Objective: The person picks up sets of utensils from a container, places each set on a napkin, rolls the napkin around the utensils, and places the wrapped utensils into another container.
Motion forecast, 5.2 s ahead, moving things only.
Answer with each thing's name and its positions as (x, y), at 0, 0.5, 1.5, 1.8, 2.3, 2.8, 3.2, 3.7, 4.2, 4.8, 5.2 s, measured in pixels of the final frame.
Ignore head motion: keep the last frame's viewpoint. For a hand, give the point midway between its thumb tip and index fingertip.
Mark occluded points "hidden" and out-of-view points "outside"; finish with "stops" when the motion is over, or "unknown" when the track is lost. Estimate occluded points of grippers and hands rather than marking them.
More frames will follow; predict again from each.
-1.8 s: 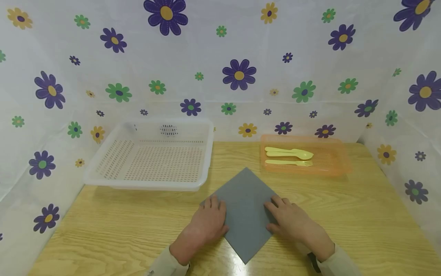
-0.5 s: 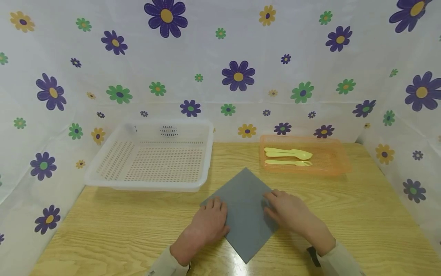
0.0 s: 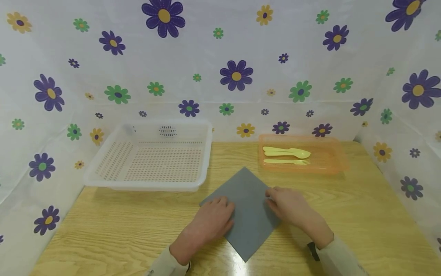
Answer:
left hand: (223, 212) (226, 207) (231, 203) (243, 182) (249, 153) stops
right hand: (258, 196) (259, 182) (278, 154) (280, 153) (281, 155) (274, 152) (273, 154) (271, 154) stops

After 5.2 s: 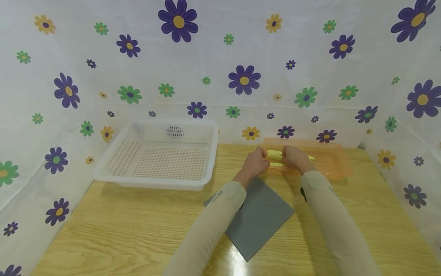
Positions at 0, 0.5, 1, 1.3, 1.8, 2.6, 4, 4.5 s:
yellow plastic spoon: (289, 158) (289, 158) (288, 158) (289, 158) (289, 156) (290, 151) (285, 151) (276, 155)
left hand: (256, 158) (257, 158) (257, 158) (257, 158) (257, 158) (256, 158) (250, 168) (239, 170)

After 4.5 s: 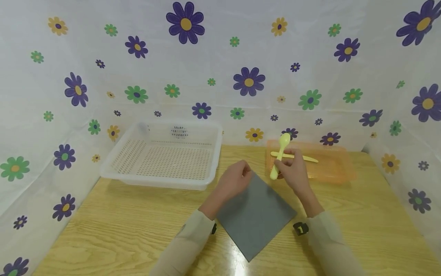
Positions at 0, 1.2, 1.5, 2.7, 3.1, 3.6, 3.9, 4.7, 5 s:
yellow plastic spoon: (280, 156) (269, 160) (265, 171) (254, 183) (249, 187) (245, 189) stops
left hand: (242, 170) (234, 177) (234, 180) (225, 197) (224, 200) stops
right hand: (269, 155) (258, 166) (255, 171) (245, 182) (241, 185) (238, 187) stops

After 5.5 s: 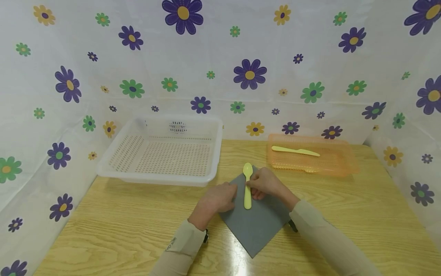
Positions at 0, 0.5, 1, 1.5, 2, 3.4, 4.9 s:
left hand: (225, 197) (226, 196) (229, 192) (246, 180) (251, 166) (258, 151) (262, 155)
right hand: (241, 185) (244, 184) (246, 180) (258, 164) (276, 154) (285, 152) (276, 150)

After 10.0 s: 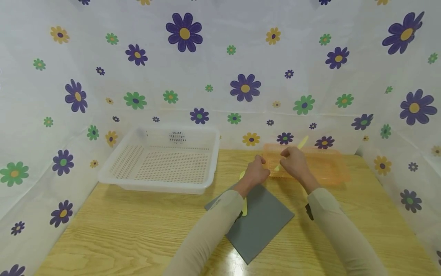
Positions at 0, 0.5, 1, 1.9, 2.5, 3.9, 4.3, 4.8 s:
yellow plastic knife: (291, 154) (291, 154) (291, 156) (285, 154) (276, 156) (254, 177) (254, 182) (254, 187)
left hand: (256, 165) (256, 165) (256, 165) (255, 165) (254, 168) (231, 187) (225, 195) (225, 198)
right hand: (271, 156) (273, 153) (273, 156) (273, 154) (265, 156) (245, 173) (244, 178) (242, 185)

